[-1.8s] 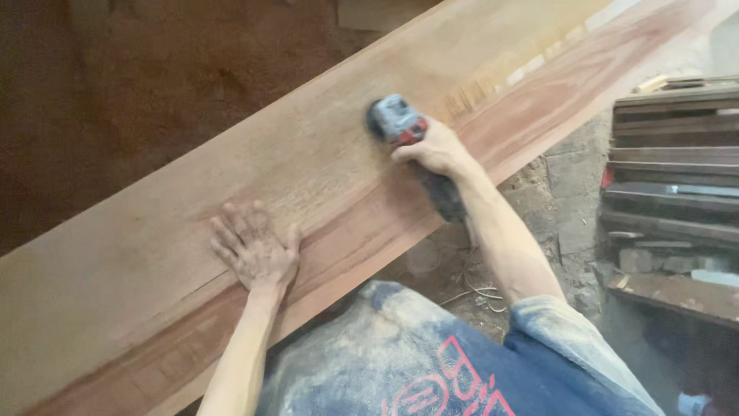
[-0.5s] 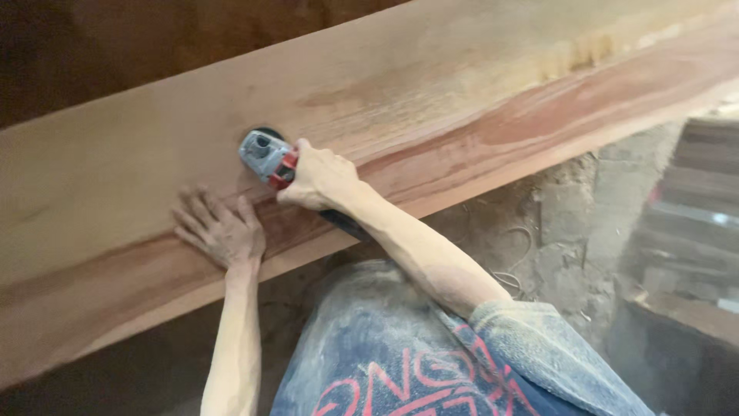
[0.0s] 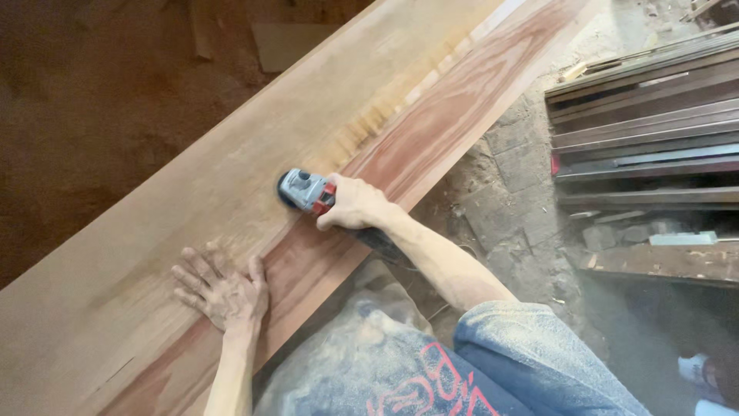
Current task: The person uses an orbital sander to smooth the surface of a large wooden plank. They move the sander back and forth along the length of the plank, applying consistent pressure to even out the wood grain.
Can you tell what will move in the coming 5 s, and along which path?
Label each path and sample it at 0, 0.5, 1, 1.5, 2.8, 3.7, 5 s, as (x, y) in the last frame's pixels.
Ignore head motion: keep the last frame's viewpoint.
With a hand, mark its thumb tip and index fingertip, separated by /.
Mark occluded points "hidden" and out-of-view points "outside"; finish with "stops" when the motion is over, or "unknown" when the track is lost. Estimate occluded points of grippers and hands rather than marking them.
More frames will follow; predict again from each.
corded grey and red disc sander: (339, 213) (490, 97) (378, 158) (195, 248) outside (585, 41) (453, 45)
left hand: (257, 261)/(207, 242) (320, 192)/(276, 170) (301, 196)/(264, 174) (202, 269)/(150, 275) (478, 60)/(442, 29) (448, 96)/(419, 68) (397, 128)/(358, 122)
right hand: (323, 228)/(332, 195) (472, 97)/(478, 95) (356, 166)/(360, 143) (170, 268)/(187, 221) outside (565, 42)/(556, 30) (434, 51)/(435, 37)

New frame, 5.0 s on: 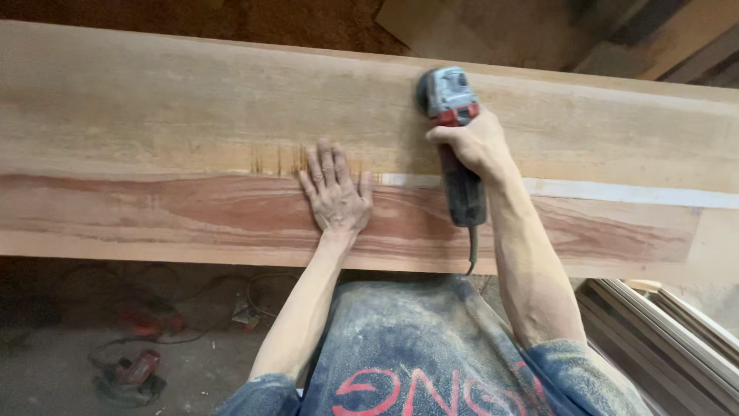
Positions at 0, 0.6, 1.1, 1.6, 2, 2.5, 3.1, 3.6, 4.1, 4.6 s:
corded grey and red disc sander: (457, 143) (367, 167) (552, 215) (665, 249) outside (669, 175) (587, 137) outside outside outside
left hand: (366, 175)/(331, 144) (293, 170)/(258, 151) (315, 167)/(267, 145) (498, 183)/(468, 140) (595, 181)/(579, 135) (546, 171)/(530, 135) (511, 188)/(481, 163) (686, 204)/(680, 158) outside outside
right hand: (434, 136)/(450, 124) (350, 176)/(378, 148) (529, 206)/(543, 192) (655, 254)/(667, 233) outside (653, 170)/(658, 156) (583, 146)/(588, 114) outside outside outside

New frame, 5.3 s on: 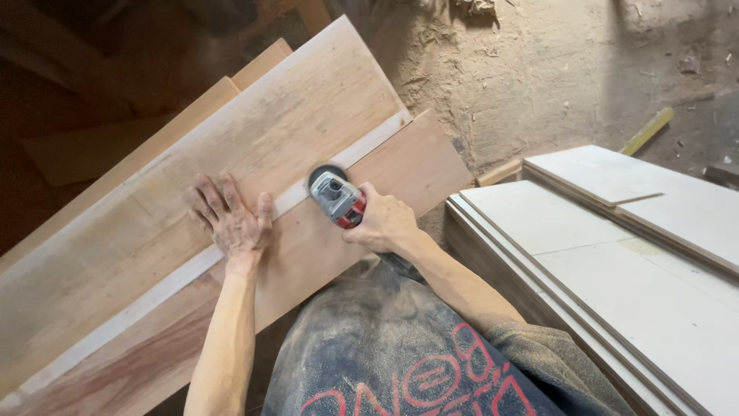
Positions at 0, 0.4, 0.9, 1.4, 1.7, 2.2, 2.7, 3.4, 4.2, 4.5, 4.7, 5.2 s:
corded grey and red disc sander: (356, 215) (380, 164) (237, 247) (347, 214) (302, 286) (330, 261) (308, 232) (339, 143) (209, 191) (337, 79) (304, 98) (66, 386)
left hand: (268, 200)/(221, 175) (231, 260)/(179, 253) (218, 271)/(169, 271) (215, 270)/(161, 277) (216, 262)/(163, 265) (217, 244)/(165, 239) (227, 242)/(172, 239) (228, 243)/(171, 237) (230, 258)/(180, 260) (212, 264)/(169, 269) (210, 272)/(177, 280) outside
right hand: (353, 233)/(371, 195) (356, 172)/(363, 154) (229, 273)/(239, 223) (322, 229)/(332, 203) (299, 307)/(302, 261) (316, 277)/(330, 237) (286, 250)/(296, 214) (313, 151)/(324, 137) (189, 208)/(198, 171) (303, 75)/(309, 65) (259, 85)/(262, 89) (17, 389)/(48, 380)

